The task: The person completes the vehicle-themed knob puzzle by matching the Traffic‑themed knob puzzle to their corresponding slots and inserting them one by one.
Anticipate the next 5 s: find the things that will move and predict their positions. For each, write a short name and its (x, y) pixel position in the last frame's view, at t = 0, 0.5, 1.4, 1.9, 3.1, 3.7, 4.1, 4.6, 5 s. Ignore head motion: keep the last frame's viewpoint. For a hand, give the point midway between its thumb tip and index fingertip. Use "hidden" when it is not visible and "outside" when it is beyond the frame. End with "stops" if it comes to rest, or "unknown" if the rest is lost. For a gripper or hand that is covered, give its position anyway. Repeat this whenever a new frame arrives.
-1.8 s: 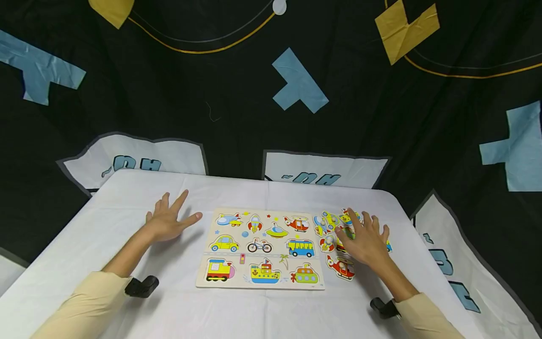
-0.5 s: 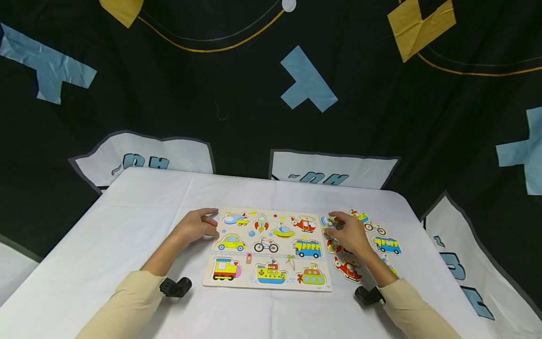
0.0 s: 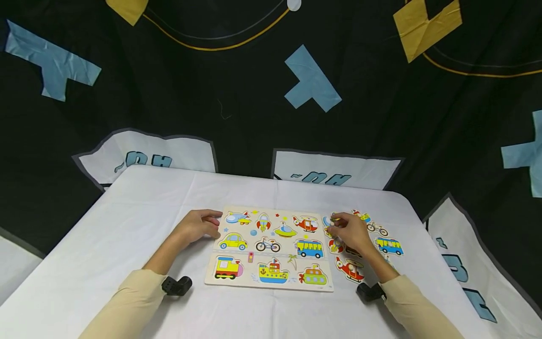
blue and yellow airplane puzzle piece: (328, 226) (328, 227) (329, 227) (329, 226) (292, 213) (266, 214) (249, 215) (236, 218) (235, 218)
right hand: (323, 222) (324, 224) (324, 222) (325, 220) (286, 206) (261, 207) (245, 210) (232, 214) (230, 215)

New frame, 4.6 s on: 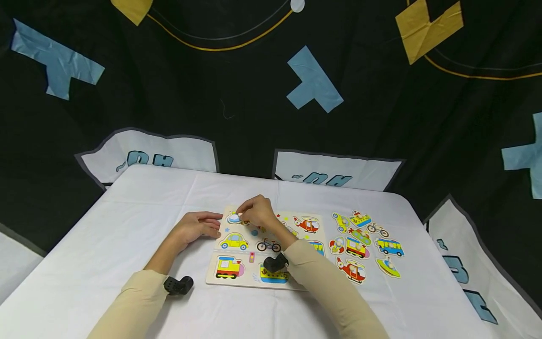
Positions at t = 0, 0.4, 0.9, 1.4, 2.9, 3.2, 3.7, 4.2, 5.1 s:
red-finned rocket puzzle piece: (337, 246) (337, 246) (337, 246) (337, 246) (337, 246) (337, 246) (337, 246) (337, 246) (328, 236)
right hand: (234, 214) (231, 215) (232, 214) (249, 209) (327, 228) (330, 237) (330, 241) (330, 242) (320, 230)

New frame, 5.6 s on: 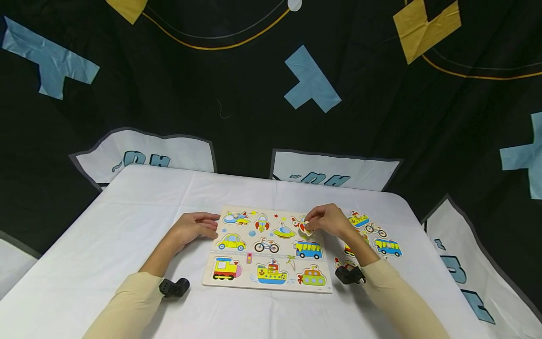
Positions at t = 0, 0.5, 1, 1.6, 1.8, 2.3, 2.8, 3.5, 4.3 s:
red-finned rocket puzzle piece: (306, 227) (287, 222) (270, 222) (262, 224) stops
right hand: (299, 223) (280, 217) (263, 217) (255, 220) (255, 221) (255, 222) (256, 220) (286, 217) (335, 231)

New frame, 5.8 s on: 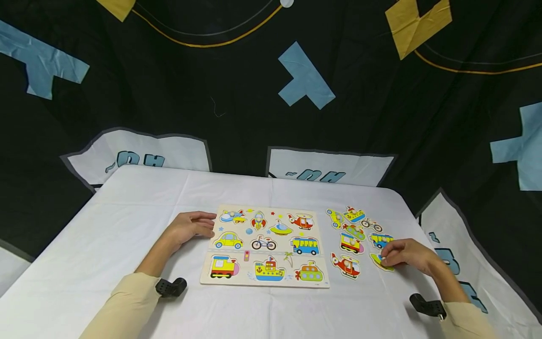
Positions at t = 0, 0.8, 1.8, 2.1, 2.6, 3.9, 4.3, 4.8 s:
yellow flying saucer puzzle piece: (381, 261) (372, 250) (313, 226) (299, 225) (282, 229) stops
right hand: (373, 258) (364, 247) (306, 223) (293, 223) (279, 224) (274, 227) (276, 226) (297, 225)

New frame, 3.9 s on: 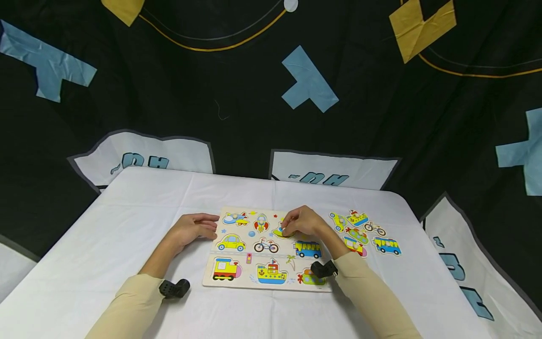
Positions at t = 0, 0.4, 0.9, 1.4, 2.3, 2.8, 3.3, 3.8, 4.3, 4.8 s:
red helicopter puzzle piece: (348, 270) (348, 270) (348, 270) (348, 270) (349, 270) (349, 270) (348, 265) (335, 245) (316, 230) (307, 225)
right hand: (276, 230) (278, 228) (300, 228) (323, 243) (339, 264) (340, 265) (340, 259) (326, 238) (308, 225) (299, 220)

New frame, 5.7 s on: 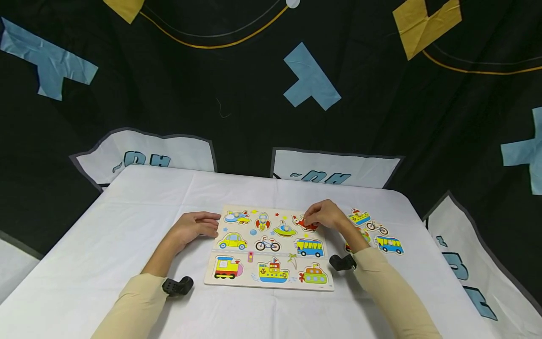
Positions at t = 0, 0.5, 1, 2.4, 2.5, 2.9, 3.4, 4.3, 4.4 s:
yellow car puzzle piece: (339, 220) (339, 220) (339, 220) (339, 220) (339, 220) (339, 221) (339, 220) (328, 217) (323, 217)
right hand: (298, 219) (297, 220) (301, 216) (335, 216) (335, 217) (335, 219) (335, 218) (322, 212) (318, 213)

